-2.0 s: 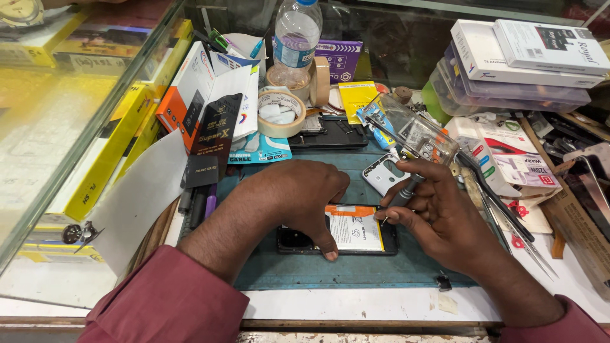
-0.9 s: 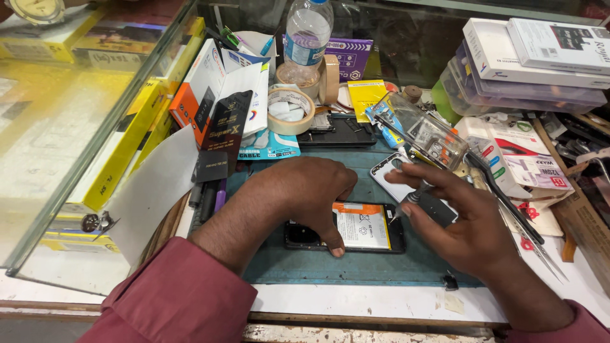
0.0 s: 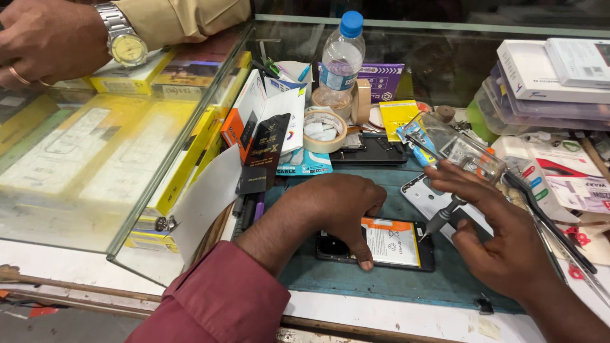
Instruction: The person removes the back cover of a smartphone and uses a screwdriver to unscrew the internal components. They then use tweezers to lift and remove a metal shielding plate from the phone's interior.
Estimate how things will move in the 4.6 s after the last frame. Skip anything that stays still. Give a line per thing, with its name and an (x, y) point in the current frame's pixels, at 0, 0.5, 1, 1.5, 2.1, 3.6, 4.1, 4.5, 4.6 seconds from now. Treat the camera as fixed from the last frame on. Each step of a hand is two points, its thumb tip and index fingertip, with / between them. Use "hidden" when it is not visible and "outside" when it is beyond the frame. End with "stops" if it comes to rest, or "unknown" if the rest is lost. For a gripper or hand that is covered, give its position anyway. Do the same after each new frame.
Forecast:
grey precision screwdriver: (444, 214) (440, 214) (440, 213) (436, 216) (441, 211) (472, 196) (453, 200) stops
right hand: (463, 227)/(433, 184) (462, 230)/(432, 181) (455, 230)/(430, 182) (440, 231)/(427, 194) (438, 229)/(443, 168) (456, 207)/(458, 183) (441, 213)/(449, 173) (437, 213)/(445, 177) (437, 212)/(445, 177)

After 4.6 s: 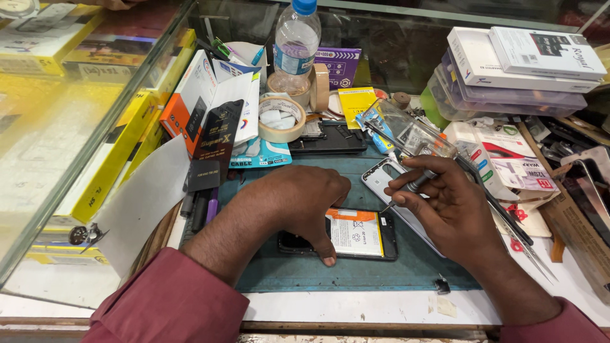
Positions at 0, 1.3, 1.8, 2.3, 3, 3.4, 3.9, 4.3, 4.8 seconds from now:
grey precision screwdriver: (411, 187) (405, 185) (402, 186) (404, 187) (402, 188) (404, 186) (400, 190) (402, 186) (434, 168)
right hand: (400, 198)/(406, 163) (393, 194)/(393, 153) (394, 197)/(394, 153) (391, 202)/(395, 156) (389, 203)/(396, 154) (394, 200)/(400, 152) (393, 203)/(395, 153) (399, 200)/(402, 145) (423, 184)/(428, 142)

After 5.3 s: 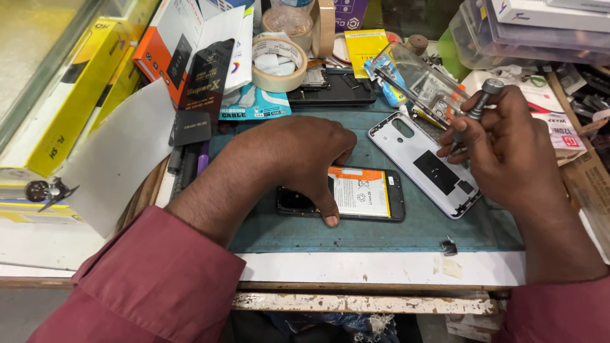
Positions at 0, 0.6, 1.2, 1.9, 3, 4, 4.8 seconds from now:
grey precision screwdriver: (472, 116) (480, 114) (462, 133) (466, 133) (418, 175) (427, 169) (430, 157)
opened black smartphone with exposed battery: (340, 192) (343, 191) (346, 195) (345, 206) (373, 139) (352, 196) (343, 189)
left hand: (325, 226)/(331, 166) (326, 227)/(333, 166) (334, 229)/(343, 169) (377, 217)/(342, 182) (367, 106)/(359, 99) (348, 189)/(336, 171) (333, 185)/(319, 164)
right hand: (462, 118)/(471, 111) (469, 111)/(483, 110) (444, 145)/(472, 111) (443, 144)/(471, 100) (391, 188)/(403, 184) (401, 181)/(394, 172) (422, 176)/(427, 144)

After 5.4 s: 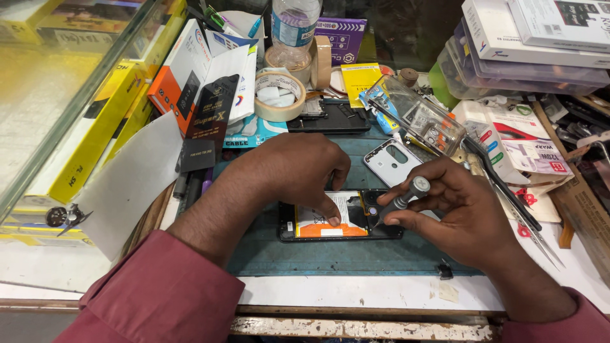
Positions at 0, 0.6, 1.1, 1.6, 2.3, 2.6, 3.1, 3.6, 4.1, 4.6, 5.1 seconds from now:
grey precision screwdriver: (399, 202) (400, 204) (392, 208) (391, 206) (392, 201) (392, 201) (392, 203) (396, 199) (452, 152) (461, 145) (473, 143)
right hand: (398, 216)/(410, 188) (386, 222)/(397, 173) (381, 239)/(383, 180) (398, 213)/(383, 163) (391, 214)/(385, 159) (400, 212)/(384, 163) (402, 217)/(383, 167) (396, 217)/(393, 153) (441, 164)/(443, 135) (452, 152)/(465, 145) (462, 148)/(470, 141)

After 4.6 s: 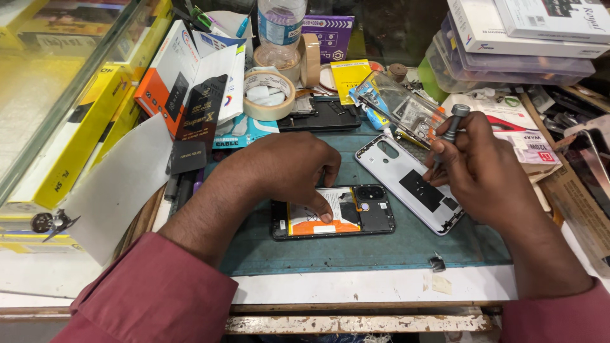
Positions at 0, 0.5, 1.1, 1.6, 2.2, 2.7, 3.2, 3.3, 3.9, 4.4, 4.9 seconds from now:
grey precision screwdriver: (448, 138) (459, 135) hidden hidden hidden (481, 156) (414, 160) (419, 164) (412, 189) (411, 193) (419, 203)
left hand: (323, 222)/(323, 185) (330, 221)/(324, 184) (328, 219)/(327, 184) (326, 219)/(325, 184) (331, 221)/(326, 184) (335, 223)/(326, 184) (335, 217)/(324, 185) stops
right hand: (440, 145)/(452, 137) (449, 141)/(456, 134) outside outside outside (478, 173)/(485, 151) (402, 178)/(404, 157) (406, 186)/(410, 163) (400, 211)/(399, 159) (398, 216)/(399, 171) (394, 228)/(414, 189)

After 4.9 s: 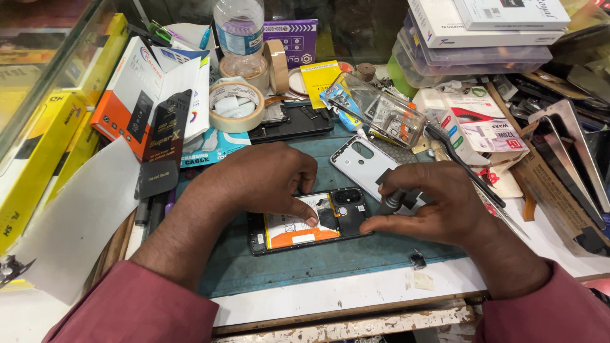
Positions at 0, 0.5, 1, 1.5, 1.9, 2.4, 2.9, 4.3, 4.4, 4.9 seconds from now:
right hand: (370, 230)/(385, 189) (372, 229)/(383, 191) (381, 218)/(370, 195) (384, 211)/(365, 177) (386, 222)/(366, 188) (373, 216)/(356, 175) (385, 224)/(364, 190) (379, 232)/(358, 180) (373, 222)/(351, 174) (383, 224)/(361, 182)

